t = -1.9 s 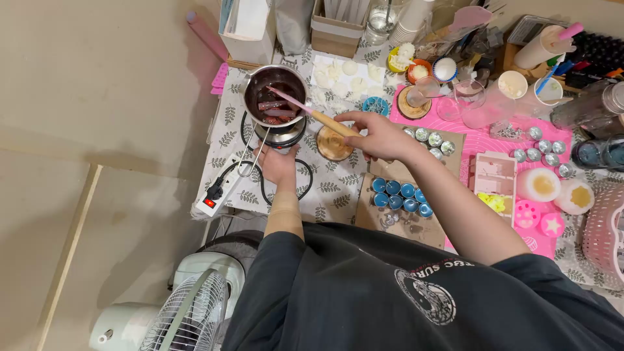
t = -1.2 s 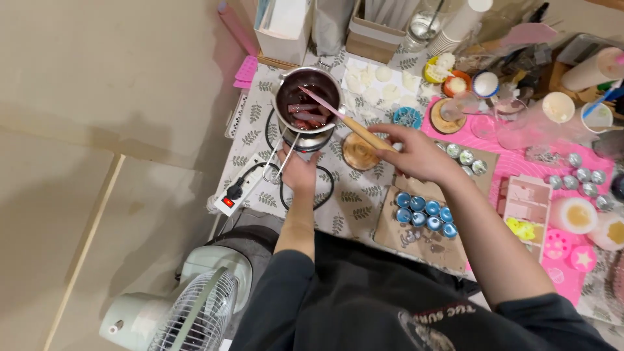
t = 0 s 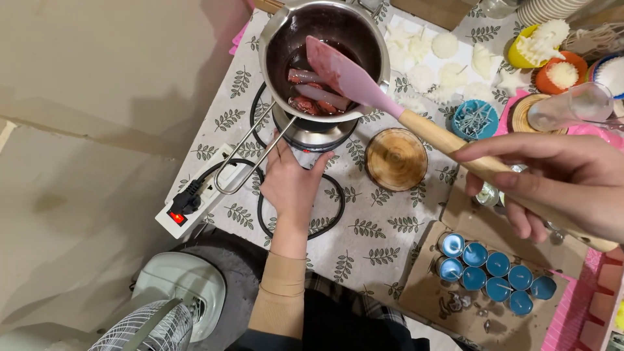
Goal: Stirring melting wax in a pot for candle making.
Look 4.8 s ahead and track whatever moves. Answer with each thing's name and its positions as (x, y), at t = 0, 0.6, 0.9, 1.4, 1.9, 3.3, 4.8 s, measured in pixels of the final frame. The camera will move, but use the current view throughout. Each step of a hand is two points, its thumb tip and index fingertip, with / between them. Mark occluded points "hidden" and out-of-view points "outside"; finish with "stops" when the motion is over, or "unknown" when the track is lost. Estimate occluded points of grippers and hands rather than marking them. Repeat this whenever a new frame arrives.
pink spatula with wooden handle: (411, 120) (421, 100) (440, 53) (435, 61) (441, 54) (440, 48) (448, 65)
left hand: (333, 153)/(275, 131) (331, 155)/(274, 133) (333, 132)/(273, 112) (338, 136)/(273, 113) (334, 132)/(275, 111) (337, 129)/(275, 107) (338, 150)/(273, 120)
right hand: (502, 176)/(470, 158) (529, 159)/(490, 137) (554, 111)/(504, 92) (540, 117)/(494, 94) (548, 112)/(503, 89) (546, 101)/(499, 80) (560, 120)/(511, 97)

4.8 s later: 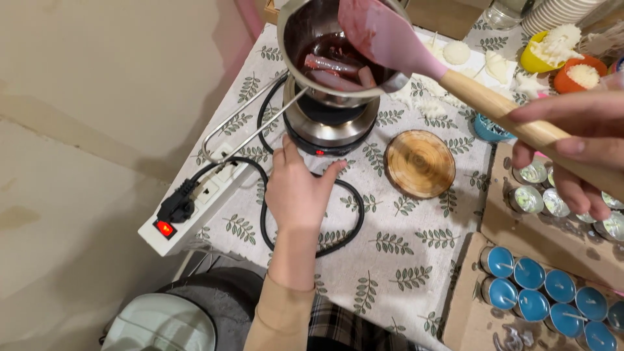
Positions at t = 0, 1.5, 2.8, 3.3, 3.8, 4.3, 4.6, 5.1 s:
pink spatula with wooden handle: (454, 83) (338, 192) (362, 165) (342, 187) (364, 161) (364, 168) (349, 178) (337, 183)
steel melting pot with wire handle: (343, 46) (312, 174) (308, 165) (308, 164) (306, 161) (305, 161) (305, 162) (300, 165)
left hand: (345, 165)/(282, 136) (304, 215)/(306, 230) (292, 204)/(305, 227) (291, 203)/(309, 225) (289, 200)/(306, 223) (290, 201)/(307, 224) (289, 201)/(307, 223) (285, 203)/(303, 225)
right hand: (567, 139)/(517, 115) (360, 207)/(360, 195) (399, 165)/(388, 162) (367, 207)/(361, 196) (401, 159)/(389, 157) (405, 167)/(392, 165) (384, 185)/(374, 182) (364, 200)/(358, 191)

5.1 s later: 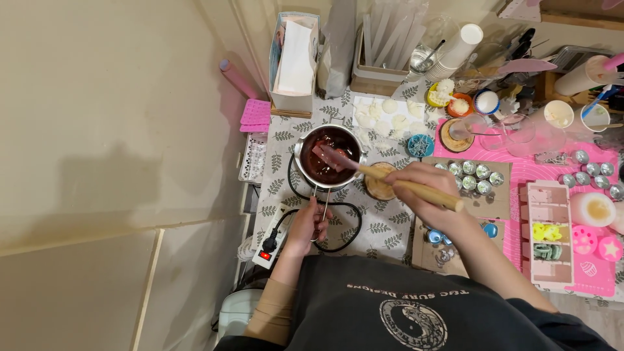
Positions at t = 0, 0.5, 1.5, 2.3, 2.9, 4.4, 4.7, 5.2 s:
pink spatula with wooden handle: (370, 172) (377, 164) (359, 177) (380, 158) (366, 160) (374, 162) (375, 162) (367, 160)
right hand: (397, 188)/(390, 179) (417, 162)/(405, 160) (384, 193)/(380, 187) (422, 159)/(410, 156) (394, 177)/(389, 172) (408, 159)/(397, 159) (415, 163)/(402, 163) (391, 173)/(385, 171)

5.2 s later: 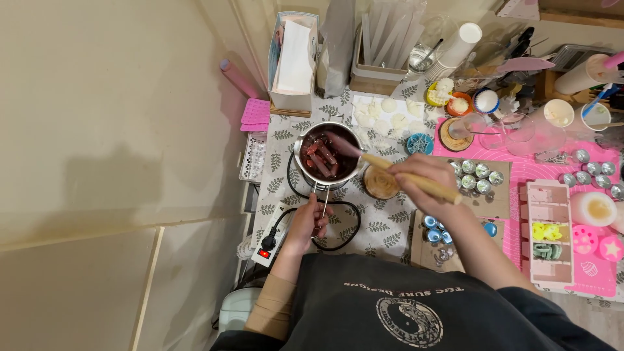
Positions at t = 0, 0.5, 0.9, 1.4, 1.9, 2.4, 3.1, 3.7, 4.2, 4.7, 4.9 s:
pink spatula with wooden handle: (374, 160) (380, 162) (384, 163) (366, 178) (369, 173) (357, 164) (357, 155) (357, 155) (357, 166) (361, 173) (360, 164)
right hand: (399, 173)/(393, 172) (420, 158)/(408, 158) (424, 166)/(413, 163) (395, 185)/(386, 184) (387, 192)/(389, 180) (378, 182)/(377, 176) (376, 173)/(374, 168) (376, 169)/(372, 164) (377, 169)/(373, 170) (380, 174)/(376, 173) (379, 167)/(375, 166)

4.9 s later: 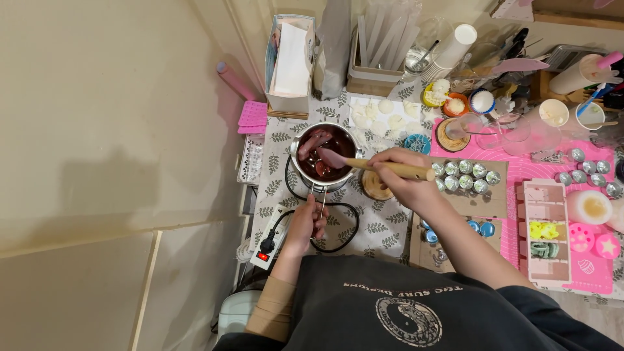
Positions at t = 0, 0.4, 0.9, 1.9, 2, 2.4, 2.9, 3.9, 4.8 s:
pink spatula with wooden handle: (358, 163) (355, 174) (358, 165) (349, 168) (355, 161) (354, 172) (359, 171) (344, 165) (354, 160)
right hand: (377, 166)/(373, 165) (374, 179)/(370, 177) (379, 180)/(376, 173) (367, 182)/(361, 176) (372, 178)/(366, 172) (371, 181)/(365, 175) (377, 180)/(373, 174) (362, 177)/(356, 171) (367, 174)/(361, 168)

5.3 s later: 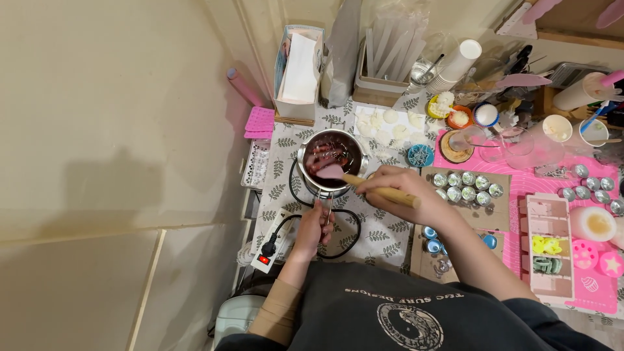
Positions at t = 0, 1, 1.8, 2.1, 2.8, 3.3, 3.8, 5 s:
pink spatula with wooden handle: (355, 181) (368, 180) (353, 178) (362, 171) (373, 161) (358, 179) (362, 163) (352, 175)
right hand: (368, 200)/(359, 191) (382, 194)/(375, 188) (371, 188)/(365, 182) (378, 180)/(374, 174) (386, 174)/(381, 166) (377, 187)/(373, 182) (384, 174)/(379, 168) (371, 185)/(367, 180)

